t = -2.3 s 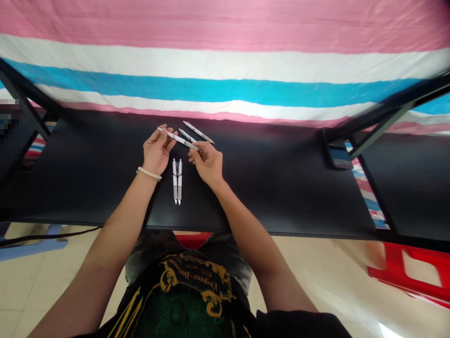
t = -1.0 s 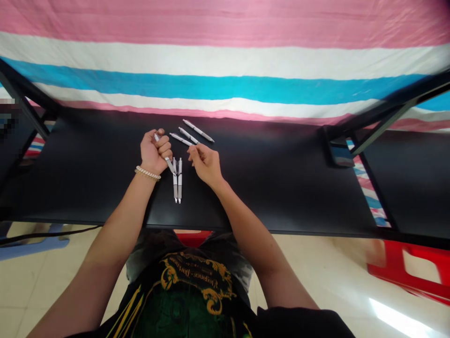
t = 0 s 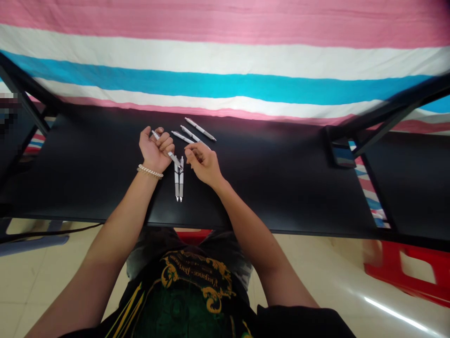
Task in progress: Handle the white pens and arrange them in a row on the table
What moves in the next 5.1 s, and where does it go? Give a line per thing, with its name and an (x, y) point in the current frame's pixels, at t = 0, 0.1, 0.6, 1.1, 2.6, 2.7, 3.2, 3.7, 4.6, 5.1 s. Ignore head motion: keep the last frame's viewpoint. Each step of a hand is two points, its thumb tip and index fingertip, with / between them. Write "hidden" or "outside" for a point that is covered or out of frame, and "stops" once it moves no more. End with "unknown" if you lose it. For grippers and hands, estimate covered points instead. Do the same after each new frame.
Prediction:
white pen with grey grip: (168, 150) (169, 150) (198, 132) stops
white pen with grey grip: (181, 179) (181, 179) (181, 179) (181, 179) (182, 140) (182, 140) (182, 138) (179, 136) (182, 138) (182, 138)
left hand: (148, 123)/(159, 132) (144, 120)/(159, 131) (151, 118)/(167, 120) (153, 121)/(168, 127) (174, 126)/(175, 125) (172, 126)/(174, 125) (172, 125)/(173, 122) (165, 123)/(166, 121) stops
right hand: (185, 151)/(185, 151) (180, 156)/(182, 150) (203, 141)/(201, 140) (179, 173)/(180, 174) (190, 147)/(186, 151) (189, 147)/(186, 150) (194, 142)/(190, 154) (193, 144)/(191, 141) stops

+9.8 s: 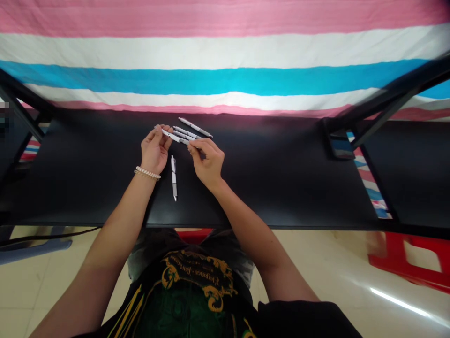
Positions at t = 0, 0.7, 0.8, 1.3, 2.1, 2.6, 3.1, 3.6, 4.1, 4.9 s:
left hand: (159, 125)/(163, 127) (159, 125)/(162, 127) (159, 125)/(162, 127) (159, 125)/(162, 127) (162, 125)/(163, 127) (159, 125)/(162, 128) (155, 125)/(160, 127) (150, 124)/(155, 126) (148, 125)/(155, 126) (152, 124)/(158, 127)

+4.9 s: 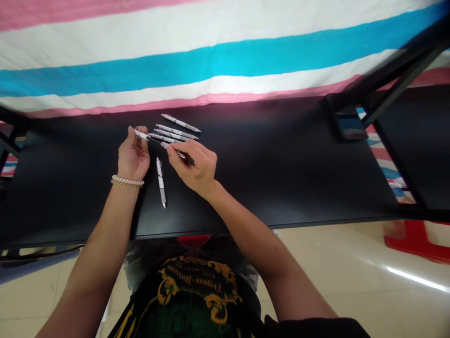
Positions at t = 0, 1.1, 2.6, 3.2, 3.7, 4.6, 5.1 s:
white pen with grey grip: (162, 144) (160, 142) (157, 140) (157, 141) (156, 142) (146, 158) (159, 146)
left hand: (129, 125)/(136, 128) (137, 124)/(143, 128) (140, 126)/(142, 128) (137, 127)/(140, 128) (134, 126)/(138, 128) (114, 133)/(122, 139) (106, 126)/(124, 122)

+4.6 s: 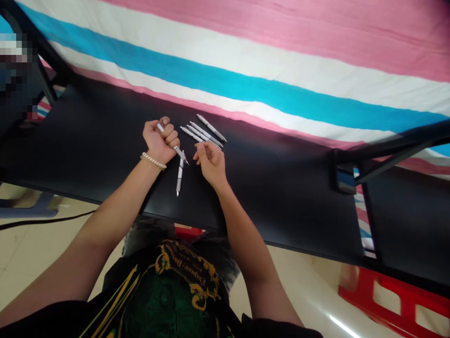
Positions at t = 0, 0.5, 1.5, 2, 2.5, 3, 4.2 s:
white pen with grey grip: (174, 146) (191, 140) (199, 139) stops
white pen with grey grip: (180, 174) (180, 174) (187, 148) (190, 135) (191, 135) (190, 139) (186, 150)
left hand: (156, 114)/(164, 123) (154, 106)/(170, 108) (174, 113)/(176, 118) (186, 116)/(185, 117) (186, 117)/(185, 117) (186, 119)/(186, 118) (193, 127)/(193, 129)
right hand: (198, 144)/(195, 147) (200, 152)/(196, 146) (188, 160)/(187, 156) (198, 144)/(194, 151) (198, 143)/(198, 160) (195, 146)/(192, 157) (184, 160)/(187, 165)

